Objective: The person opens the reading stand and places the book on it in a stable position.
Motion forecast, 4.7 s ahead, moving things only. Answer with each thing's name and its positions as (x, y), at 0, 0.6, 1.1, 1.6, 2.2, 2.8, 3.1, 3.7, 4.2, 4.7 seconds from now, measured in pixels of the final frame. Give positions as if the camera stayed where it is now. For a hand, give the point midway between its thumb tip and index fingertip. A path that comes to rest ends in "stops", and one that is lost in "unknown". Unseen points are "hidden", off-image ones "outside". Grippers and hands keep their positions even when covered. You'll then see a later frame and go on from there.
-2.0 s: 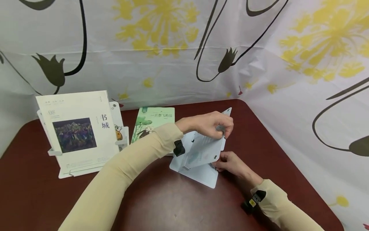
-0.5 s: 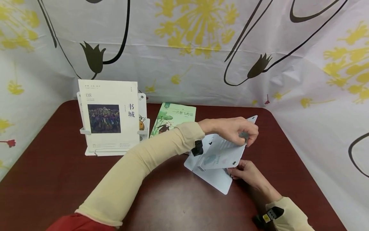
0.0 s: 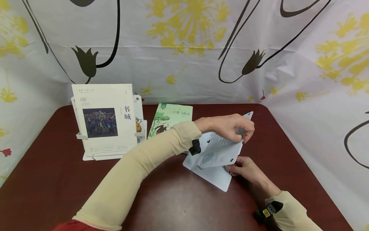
light blue metal book stand: (221, 150) (220, 150) (220, 150) (221, 149) (221, 148) (221, 148) (221, 148) (224, 147) (227, 144) (231, 137)
left hand: (246, 139) (246, 139) (249, 137) (249, 125) (235, 120) (235, 124) (235, 125) (234, 123) (231, 120) (222, 115)
right hand: (230, 167) (229, 167) (230, 167) (231, 169) (223, 170) (217, 170) (217, 169) (223, 169) (239, 170) (255, 162)

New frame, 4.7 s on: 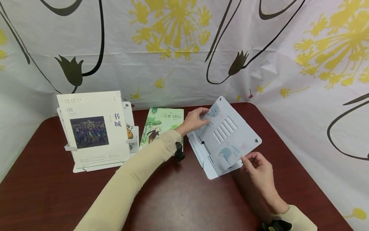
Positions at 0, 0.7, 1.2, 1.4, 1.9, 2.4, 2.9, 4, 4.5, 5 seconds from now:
light blue metal book stand: (223, 137) (222, 132) (221, 128) stops
left hand: (213, 115) (200, 119) (197, 121) stops
right hand: (247, 158) (256, 138) (253, 128) (252, 125) (251, 122) stops

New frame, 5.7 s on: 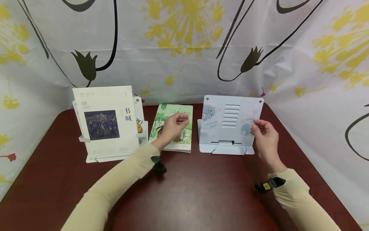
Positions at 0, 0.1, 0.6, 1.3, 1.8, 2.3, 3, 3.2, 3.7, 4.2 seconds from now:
green illustrated children's book: (172, 126) (172, 126) (172, 126) (172, 127) (172, 124) (172, 131) (199, 101) (218, 94) (239, 95) (239, 104)
left hand: (192, 120) (184, 122) (158, 139) (162, 146) (151, 145) (153, 143) (178, 124) (194, 115) (214, 111) (214, 118)
right hand: (254, 123) (243, 127) (200, 144) (196, 141) (191, 138) (199, 142) (227, 124) (241, 118) (258, 115) (257, 121)

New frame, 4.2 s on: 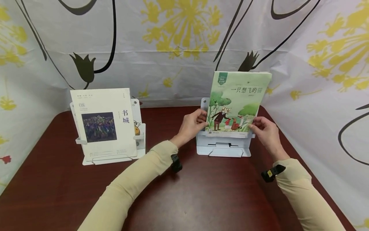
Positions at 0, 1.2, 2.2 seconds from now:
green illustrated children's book: (235, 106) (227, 120) (225, 120)
left hand: (211, 120) (207, 125) (205, 131)
right hand: (254, 123) (249, 131) (248, 130)

